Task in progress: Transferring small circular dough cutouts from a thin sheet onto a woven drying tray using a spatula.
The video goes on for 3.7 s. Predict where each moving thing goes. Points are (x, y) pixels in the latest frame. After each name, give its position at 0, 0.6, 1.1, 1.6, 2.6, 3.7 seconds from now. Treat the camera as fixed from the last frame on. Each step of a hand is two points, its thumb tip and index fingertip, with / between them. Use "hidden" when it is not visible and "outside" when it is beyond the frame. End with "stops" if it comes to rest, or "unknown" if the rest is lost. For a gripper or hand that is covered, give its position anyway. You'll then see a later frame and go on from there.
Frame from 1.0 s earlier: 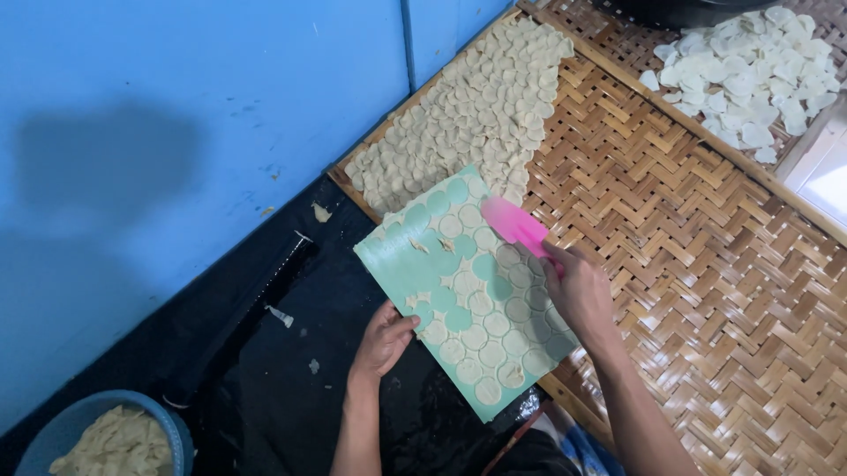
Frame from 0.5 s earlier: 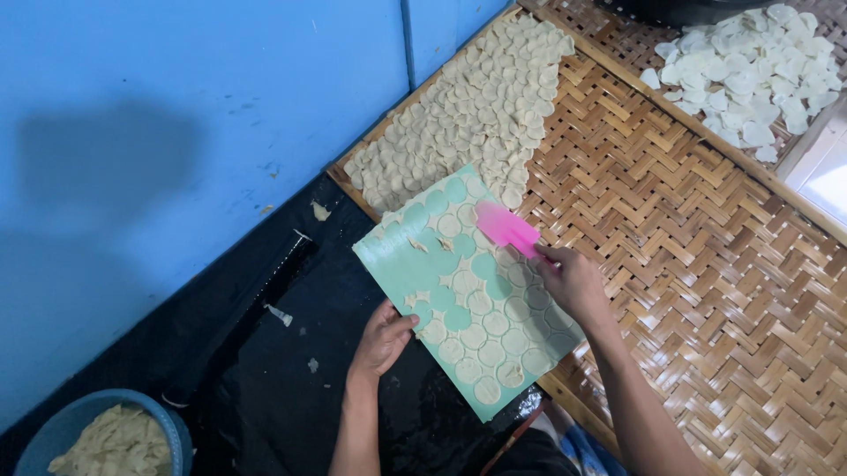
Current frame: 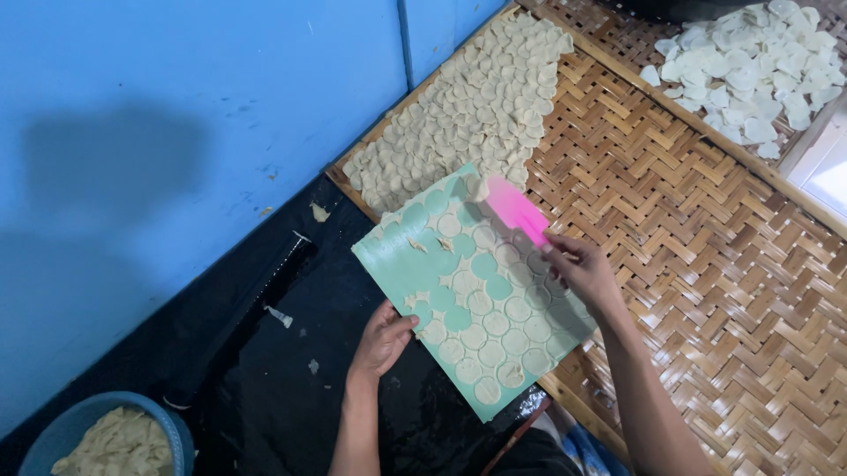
pink spatula: (519, 213) (587, 75) (592, 75) (596, 87) (499, 241) (491, 237)
small round dough cutout: (483, 190) (566, 60) hidden hidden hidden hidden
right hand: (545, 252)/(542, 241) (597, 105)/(601, 98) (603, 103)/(607, 95) (609, 134)/(613, 104) (523, 279)/(524, 258) (516, 272)/(516, 255)

